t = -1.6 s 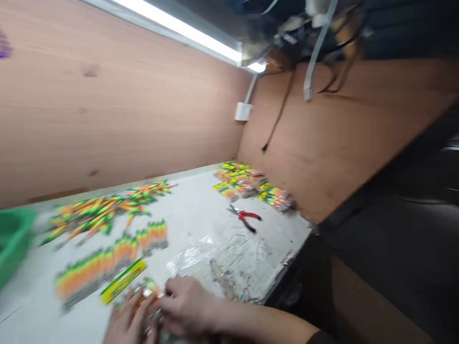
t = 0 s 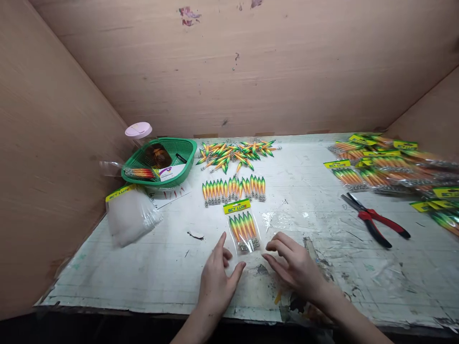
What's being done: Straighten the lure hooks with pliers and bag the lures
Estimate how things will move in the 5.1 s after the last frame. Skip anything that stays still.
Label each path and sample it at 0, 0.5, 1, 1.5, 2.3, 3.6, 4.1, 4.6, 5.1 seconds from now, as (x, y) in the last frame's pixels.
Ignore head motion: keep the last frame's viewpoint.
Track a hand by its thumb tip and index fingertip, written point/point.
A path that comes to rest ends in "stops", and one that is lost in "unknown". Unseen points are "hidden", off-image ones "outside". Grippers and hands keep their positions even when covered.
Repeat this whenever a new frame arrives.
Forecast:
filled clear lure bag with yellow header: (242, 228) (242, 226) (241, 230) (246, 241) (250, 247) outside stops
empty clear bag with yellow header: hidden hidden hidden hidden hidden hidden hidden (104, 220) (235, 223)
left hand: (240, 257)/(226, 231) (242, 256)/(228, 240) (230, 263)/(230, 240) (235, 272)/(244, 277) (236, 264)/(241, 274) unknown
right hand: (263, 252)/(263, 256) (236, 269)/(242, 269) (325, 227)/(319, 223) (276, 276)/(261, 279) (269, 260)/(269, 273) outside (345, 211)/(347, 204) (279, 233)/(274, 231) (251, 232)/(251, 236)

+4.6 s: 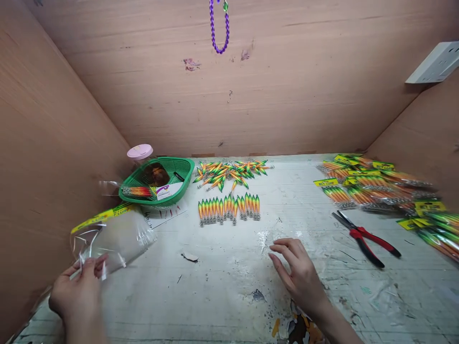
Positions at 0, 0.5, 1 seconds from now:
empty clear bag with yellow header: (97, 244) (230, 244) (221, 229)
left hand: (99, 250)/(88, 262) (236, 258)/(235, 255) (231, 227)/(224, 228)
right hand: (273, 254)/(269, 252) (246, 254)/(246, 258) (253, 219)/(252, 212)

